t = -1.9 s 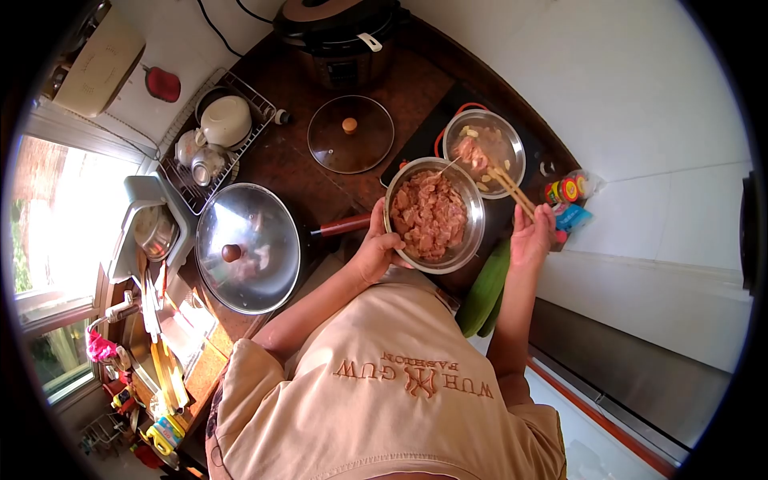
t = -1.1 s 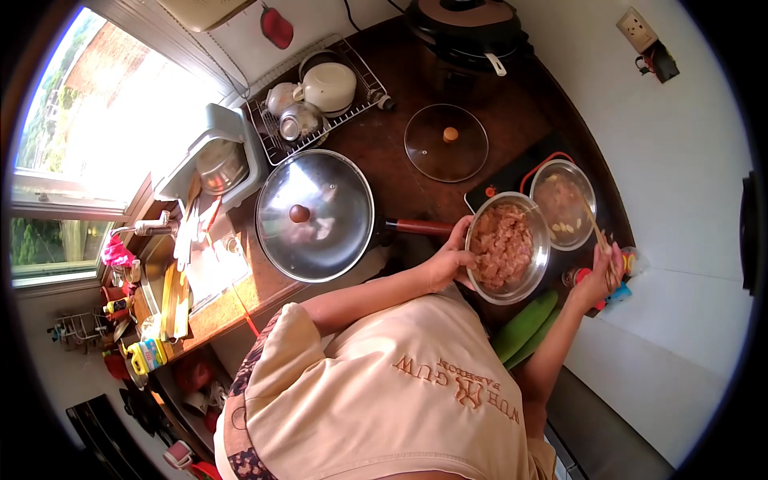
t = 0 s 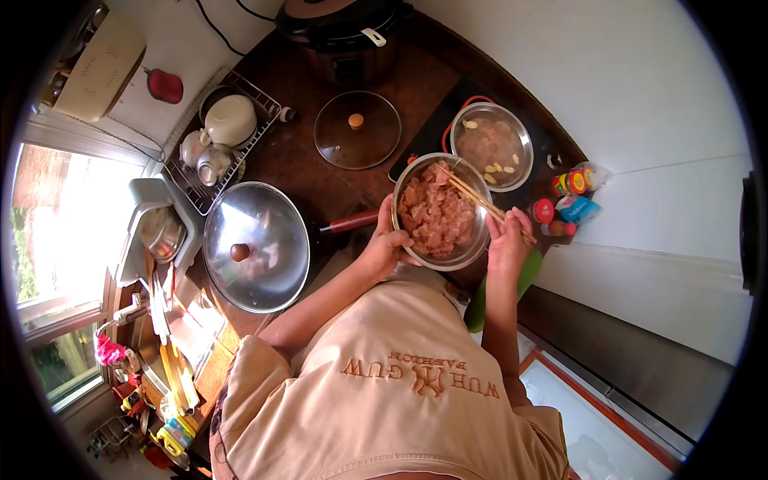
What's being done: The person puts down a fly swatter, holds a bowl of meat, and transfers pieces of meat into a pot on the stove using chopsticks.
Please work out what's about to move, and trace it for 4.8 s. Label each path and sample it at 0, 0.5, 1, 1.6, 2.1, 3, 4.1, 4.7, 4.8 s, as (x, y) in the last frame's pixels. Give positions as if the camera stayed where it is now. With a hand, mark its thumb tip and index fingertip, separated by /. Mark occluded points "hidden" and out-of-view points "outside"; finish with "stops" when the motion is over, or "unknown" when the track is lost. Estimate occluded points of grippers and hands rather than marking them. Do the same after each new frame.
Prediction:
pair of wooden chopsticks: (485, 203) (531, 190) (520, 200) (484, 213) (490, 207) (525, 199) (533, 199) (487, 225) (483, 229)
right hand: (513, 215)/(515, 212) (557, 208)/(560, 204) (546, 209)/(550, 201) (495, 215)/(498, 208) (515, 222)/(520, 216) (548, 214)/(552, 207) (553, 215)/(554, 209) (516, 236)/(521, 224) (498, 236)/(504, 225)

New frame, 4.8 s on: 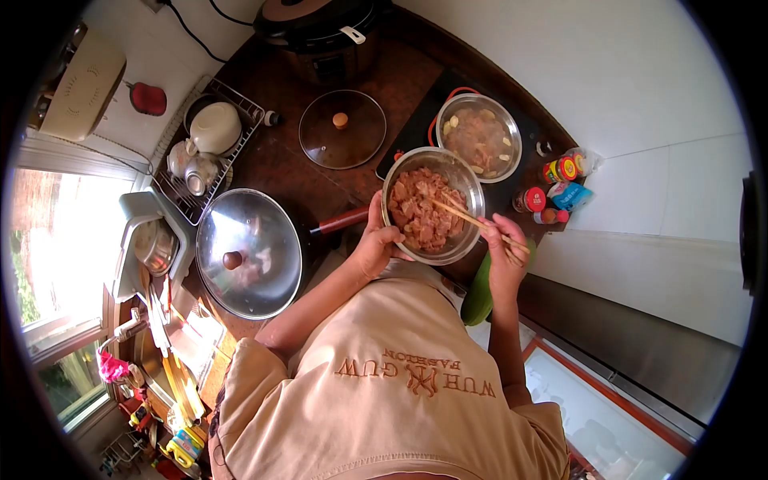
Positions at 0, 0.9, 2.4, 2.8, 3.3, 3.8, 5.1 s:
pair of wooden chopsticks: (474, 222) (521, 188) (486, 216) (480, 220) (487, 213) (521, 162) (474, 207)
right hand: (490, 228)/(494, 216) (546, 207)/(549, 203) (509, 231)/(512, 223) (491, 224)/(493, 215) (512, 223)/(515, 221) (539, 170)/(541, 163) (499, 216)/(502, 209)

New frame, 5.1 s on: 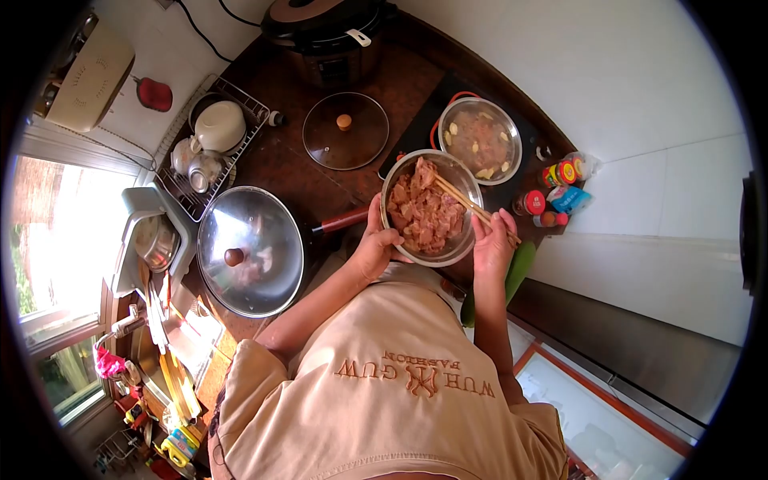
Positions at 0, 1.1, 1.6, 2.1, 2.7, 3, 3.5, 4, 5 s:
pair of wooden chopsticks: (474, 208) (485, 197) (477, 199) (497, 182) (524, 149) (496, 189) (469, 214) (490, 204) (535, 161)
right hand: (498, 217)/(501, 210) (508, 203)/(512, 192) (494, 204)/(498, 197) (526, 199)/(530, 196) (536, 150)/(538, 143) (527, 193)/(528, 184) (474, 219)/(475, 211) (519, 219)/(522, 213) (546, 163)/(549, 156)

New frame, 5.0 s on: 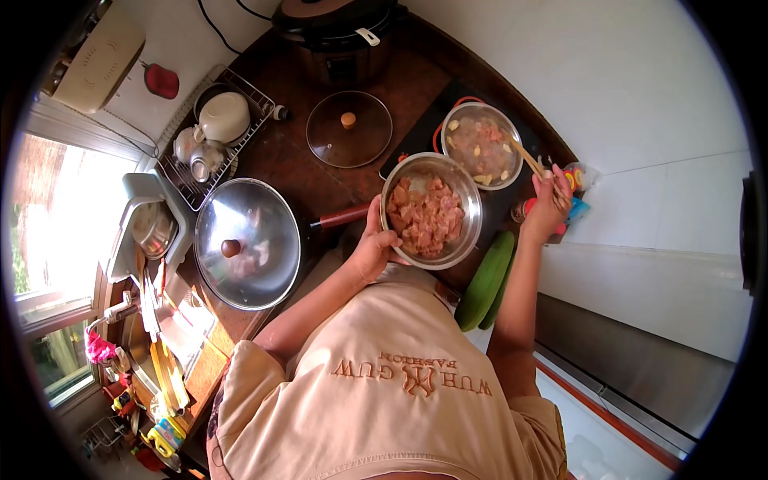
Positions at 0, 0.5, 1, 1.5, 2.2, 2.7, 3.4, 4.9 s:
pair of wooden chopsticks: (536, 169) (488, 221) (472, 221) (498, 210) (506, 222) (477, 240) (478, 220) (508, 206)
right hand: (547, 171)/(551, 165) (502, 225)/(505, 216) (482, 226)/(485, 215) (522, 223)/(525, 214) (531, 229)/(536, 219) (485, 248)/(488, 240) (506, 230)/(508, 226) (532, 225)/(537, 223)

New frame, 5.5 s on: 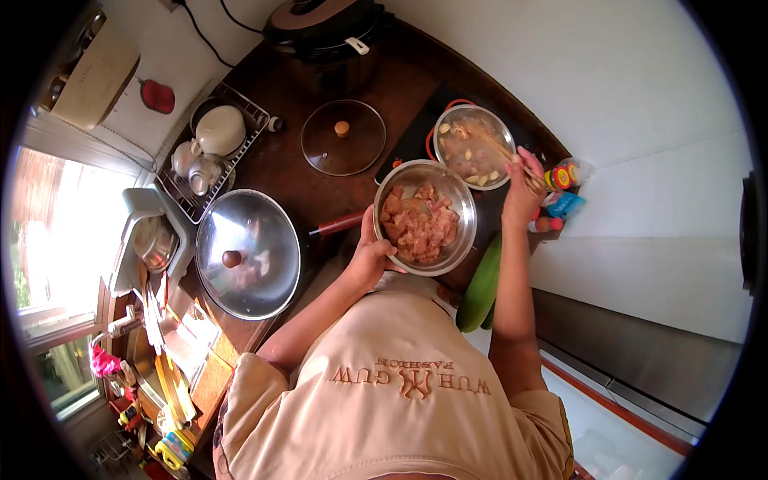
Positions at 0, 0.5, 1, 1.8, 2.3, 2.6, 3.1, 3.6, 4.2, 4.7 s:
steel bowl of raw meat: (425, 217) (426, 214) (425, 211) (421, 209) (421, 209) (419, 210) (367, 179) (322, 174) (313, 175) (314, 173)
pair of wooden chopsticks: (505, 152) (474, 219) (475, 207) (472, 223) (487, 213) (509, 199) (516, 196) (516, 183) (501, 156) (515, 172)
left hand: (392, 250)/(379, 203) (394, 246)/(382, 198) (392, 244)/(380, 196) (388, 243)/(373, 196) (387, 246)/(373, 197) (384, 246)/(371, 197) (343, 222)/(324, 177) (311, 207)/(290, 184) stops
right hand: (515, 158)/(520, 150) (488, 226)/(494, 213) (494, 219)/(496, 214) (480, 228)/(484, 216) (514, 226)/(516, 222) (540, 223)/(542, 219) (527, 198)/(531, 190) (539, 181)/(535, 172) unknown

